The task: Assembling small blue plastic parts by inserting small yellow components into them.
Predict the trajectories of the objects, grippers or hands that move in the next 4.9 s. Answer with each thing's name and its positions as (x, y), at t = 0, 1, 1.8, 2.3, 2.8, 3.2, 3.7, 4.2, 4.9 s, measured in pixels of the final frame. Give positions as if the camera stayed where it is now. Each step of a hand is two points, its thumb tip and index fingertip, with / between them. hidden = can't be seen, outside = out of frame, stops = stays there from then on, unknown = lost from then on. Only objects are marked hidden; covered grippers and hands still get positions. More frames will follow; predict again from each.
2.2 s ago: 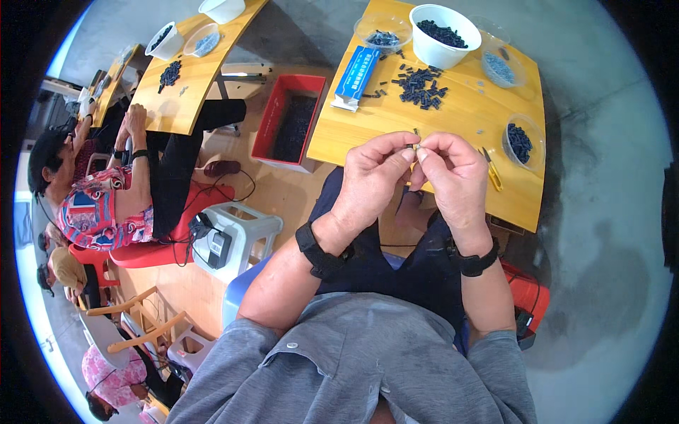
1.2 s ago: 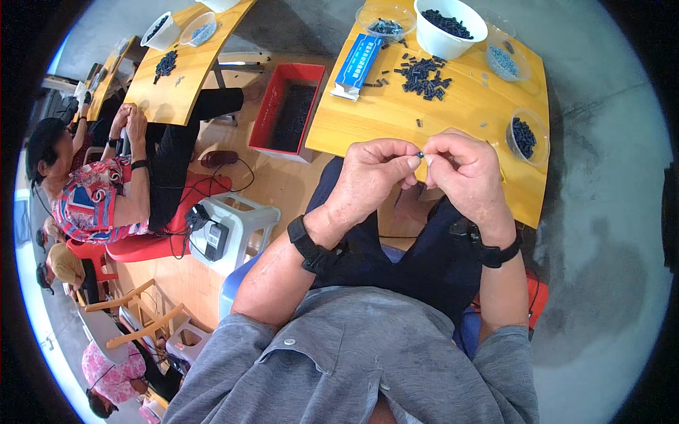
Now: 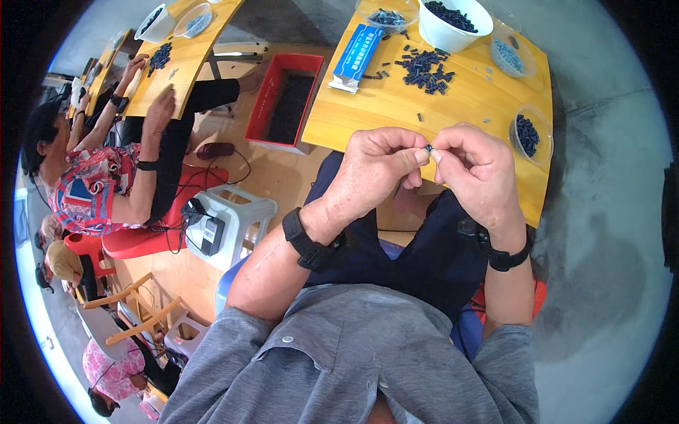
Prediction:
small dark blue plastic housing: (428, 148) (418, 163) (405, 143) (410, 146) (415, 156) (418, 172) (420, 175) (419, 170) (423, 175)
small dark blue plastic sleeve: (419, 117) (419, 117) hidden hidden (437, 148) (434, 173) (427, 177) stops
left hand: (424, 151)/(428, 152) (415, 164)/(420, 166) (400, 149)/(406, 143) (404, 151)/(411, 143) (409, 160)/(416, 156) (410, 175)/(420, 174) (411, 180)/(421, 176) (411, 177)/(421, 174) (420, 179)/(429, 179)
right hand: (441, 155)/(439, 149) (430, 169)/(428, 166) (420, 118)/(424, 114) (427, 120)/(424, 119) (446, 147)/(437, 138) (444, 171)/(438, 158) (439, 175)/(433, 164) (433, 172)/(424, 163) (433, 172)/(429, 167)

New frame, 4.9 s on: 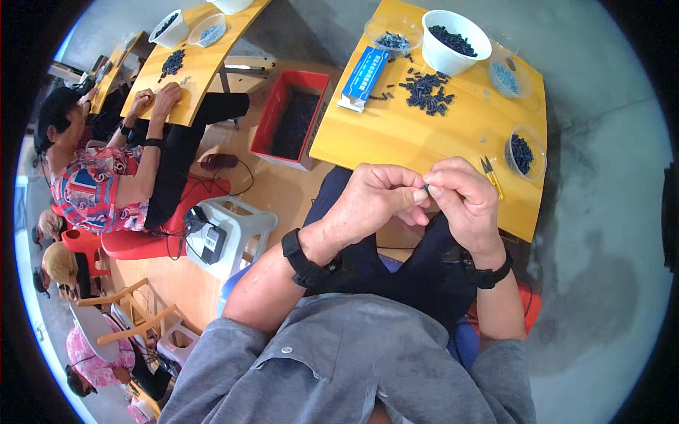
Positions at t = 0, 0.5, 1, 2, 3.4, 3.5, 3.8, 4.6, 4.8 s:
small dark blue plastic housing: (424, 189) (439, 191) (441, 201) (435, 180) (436, 183) (436, 183) (438, 185) hidden hidden
small dark blue plastic sleeve: (428, 187) (445, 189) (446, 201) (439, 176) (441, 179) (441, 179) (441, 183) hidden hidden
left hand: (421, 193)/(430, 193) (434, 196)/(440, 198) (436, 204)/(445, 209) (429, 182)/(436, 186) (432, 189)/(439, 191) (433, 188)/(440, 191) (434, 189)/(440, 195) (418, 188)/(421, 173) (405, 185)/(405, 176)
right hand: (434, 186)/(430, 181) (454, 186)/(445, 178) (455, 196)/(448, 189) (450, 165)/(436, 170) (459, 144)/(425, 191) (457, 147)/(423, 191) (447, 159)/(432, 207) (506, 151)/(501, 170) (525, 146)/(527, 157)

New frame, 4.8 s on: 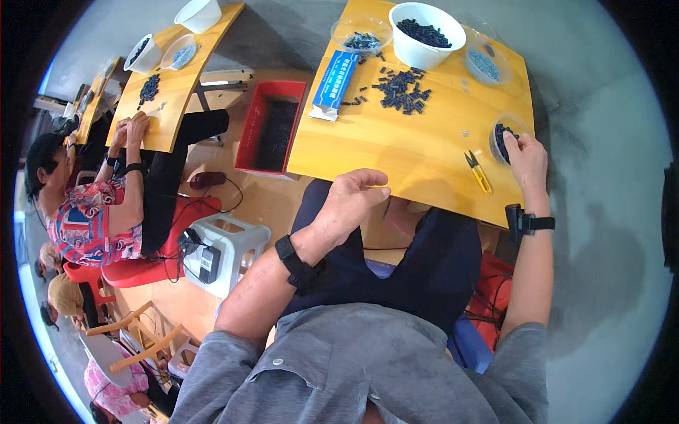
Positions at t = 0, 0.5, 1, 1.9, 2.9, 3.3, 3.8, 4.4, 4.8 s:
small dark blue plastic housing: hidden hidden (419, 111) (393, 153) hidden hidden hidden hidden hidden
left hand: (384, 192)/(384, 182) (367, 184)/(368, 183) (366, 184)/(367, 181) (394, 158)/(397, 151) (374, 171)/(373, 174) (372, 169)/(371, 172) (371, 168)/(370, 172) (400, 167)/(400, 172) (406, 168)/(405, 173)
right hand: (508, 135)/(512, 146) (436, 127)/(437, 124) (420, 115)/(425, 113) (401, 157)/(396, 154) (463, 140)/(465, 136) (462, 137)/(459, 130) (454, 136)/(456, 135) (442, 138)/(443, 129) (440, 136)/(439, 130)

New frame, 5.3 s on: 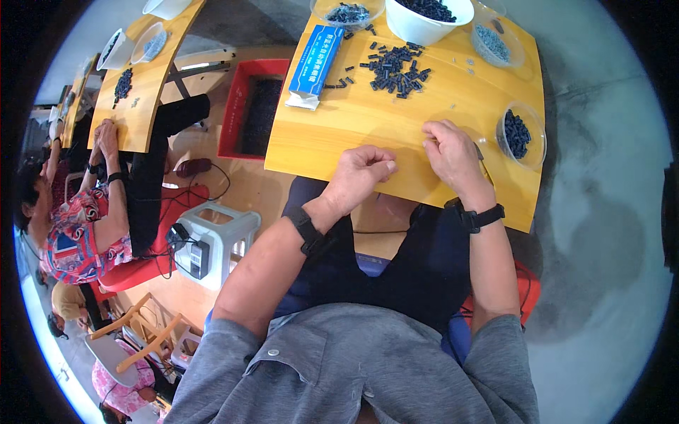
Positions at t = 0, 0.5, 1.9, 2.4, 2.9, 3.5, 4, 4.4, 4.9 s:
small dark blue plastic housing: hidden hidden (372, 148) (366, 149) (370, 154) (376, 162) (400, 207) (402, 220) (398, 216)
tiny pale insert: hidden hidden (386, 146) (401, 137) (411, 128) (415, 156) (412, 209) (408, 223) (401, 225)
left hand: (391, 164)/(393, 165) (357, 143)/(360, 144) (367, 152)/(372, 149) (363, 151)/(366, 152) (366, 157)/(369, 157) (372, 167)/(375, 166) (394, 213)/(400, 208) (394, 225)/(403, 220) (395, 220)/(400, 219)
right hand: (432, 141)/(428, 131) (420, 132)/(417, 124) (393, 146)/(391, 149) (406, 138)/(402, 137) (419, 130)/(413, 124) (427, 161)/(420, 151) (425, 209)/(413, 205) (421, 222)/(409, 219) (414, 226)/(405, 222)

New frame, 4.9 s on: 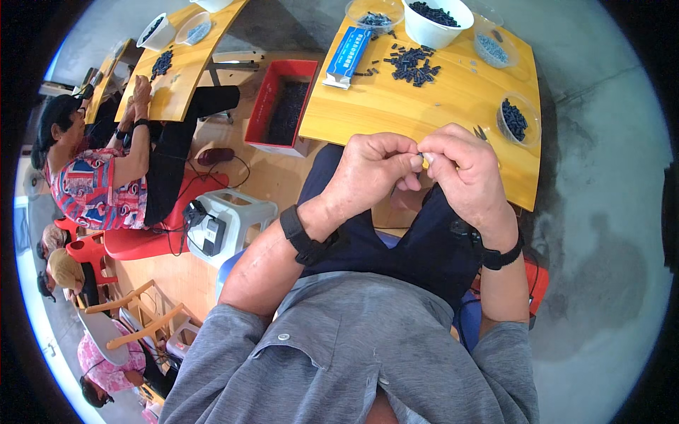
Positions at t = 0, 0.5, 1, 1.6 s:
small dark blue plastic housing: (419, 155) (428, 141) (431, 139) (433, 138)
tiny pale insert: (423, 155) (432, 143) hidden hidden
left hand: (417, 156)/(420, 160) (424, 142)/(429, 145) (428, 143)/(434, 145) (430, 142)/(435, 147)
right hand: (434, 156)/(426, 151) (439, 144)/(437, 138) stops

